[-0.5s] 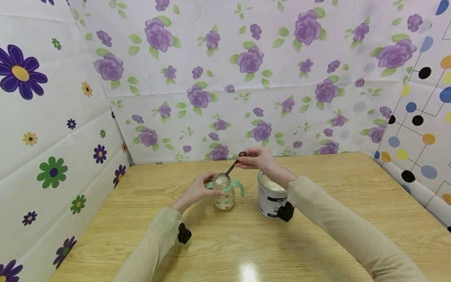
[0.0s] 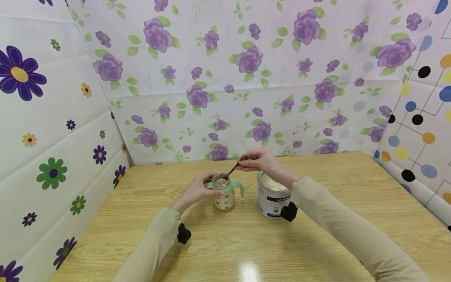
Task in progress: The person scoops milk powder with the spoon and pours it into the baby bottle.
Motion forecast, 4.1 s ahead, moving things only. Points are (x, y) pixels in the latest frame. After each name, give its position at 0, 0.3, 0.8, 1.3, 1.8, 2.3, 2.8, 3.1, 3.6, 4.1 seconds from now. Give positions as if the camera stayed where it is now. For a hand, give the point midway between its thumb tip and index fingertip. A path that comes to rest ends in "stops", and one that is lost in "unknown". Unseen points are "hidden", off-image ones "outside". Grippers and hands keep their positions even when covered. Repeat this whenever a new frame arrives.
brown long-handled spoon: (231, 170) (231, 170) (231, 171) (232, 168) (233, 164) (242, 154) (256, 147) (268, 145) (278, 146) (283, 152)
left hand: (220, 183) (220, 183) (220, 183) (220, 183) (220, 183) (220, 182) (219, 173) (221, 162) (240, 161) (256, 171)
right hand: (237, 161) (237, 162) (237, 161) (238, 158) (241, 152) (250, 145) (265, 139) (277, 137) (286, 138) (291, 141)

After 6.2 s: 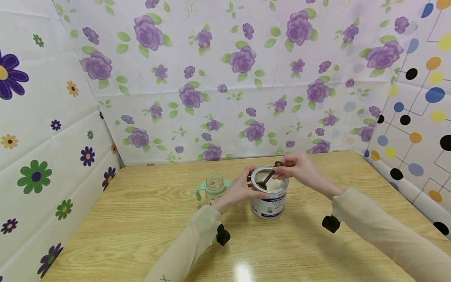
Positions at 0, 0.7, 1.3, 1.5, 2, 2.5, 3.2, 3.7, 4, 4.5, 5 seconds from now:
brown long-handled spoon: (269, 176) (271, 177) (273, 178) (273, 177) (277, 175) (278, 171) (279, 169) (280, 169) (280, 169) (280, 170) (283, 172)
right hand: (272, 169) (273, 169) (276, 168) (276, 168) (280, 164) (285, 161) (289, 161) (289, 161) (290, 161) (290, 162) (292, 164)

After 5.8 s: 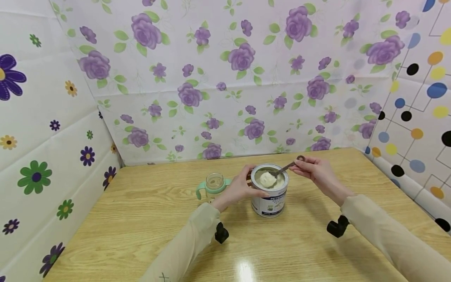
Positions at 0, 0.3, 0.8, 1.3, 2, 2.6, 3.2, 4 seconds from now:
brown long-handled spoon: (283, 170) (282, 169) (283, 166) (283, 164) (283, 161) (271, 155) (253, 152) (236, 159)
left hand: (259, 177) (259, 178) (260, 178) (258, 175) (249, 163) (227, 157) (210, 165) (212, 181)
right hand: (291, 160) (291, 159) (291, 157) (291, 156) (293, 152) (282, 146) (263, 142) (245, 148)

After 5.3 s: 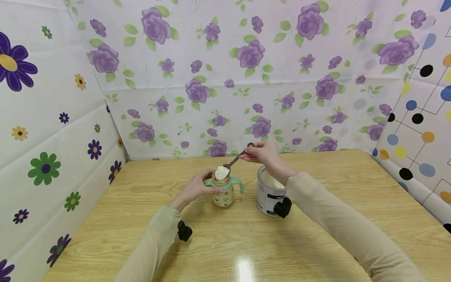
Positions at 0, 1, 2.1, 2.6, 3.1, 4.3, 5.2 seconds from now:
brown long-handled spoon: (235, 160) (233, 162) (231, 164) (231, 166) (231, 168) (233, 164) (266, 147)
left hand: (220, 181) (219, 181) (220, 181) (219, 181) (220, 181) (220, 180) (218, 169)
right hand: (242, 148) (238, 150) (235, 155) (235, 158) (236, 160) (239, 154) (274, 138)

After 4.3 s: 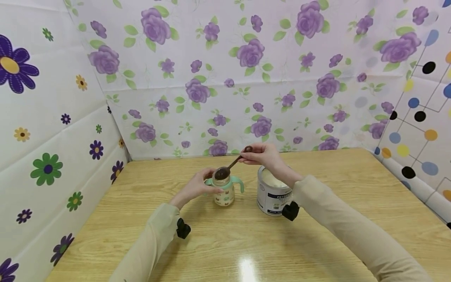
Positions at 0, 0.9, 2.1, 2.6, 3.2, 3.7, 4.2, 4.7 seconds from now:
brown long-handled spoon: (233, 163) (266, 146) (288, 159) (288, 162) (282, 169) stops
left hand: (220, 179) (219, 168) (258, 173) (264, 176) stops
right hand: (240, 153) (274, 137) (290, 147) (286, 149) (280, 158) (280, 160) (280, 160) (287, 158)

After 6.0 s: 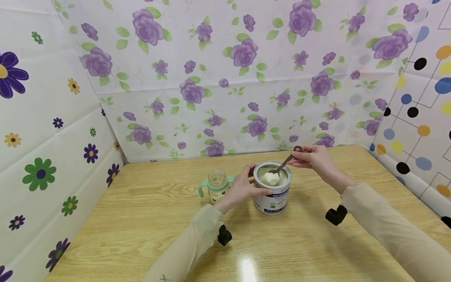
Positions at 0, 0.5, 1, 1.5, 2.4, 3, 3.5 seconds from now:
brown long-handled spoon: (283, 164) (284, 166) (284, 166) (284, 164) (287, 159) (285, 152) (274, 146)
left hand: (263, 177) (263, 177) (262, 177) (262, 177) (259, 173) (245, 160) (222, 157)
right hand: (288, 153) (287, 153) (290, 153) (290, 152) (293, 149) (293, 143) (282, 138)

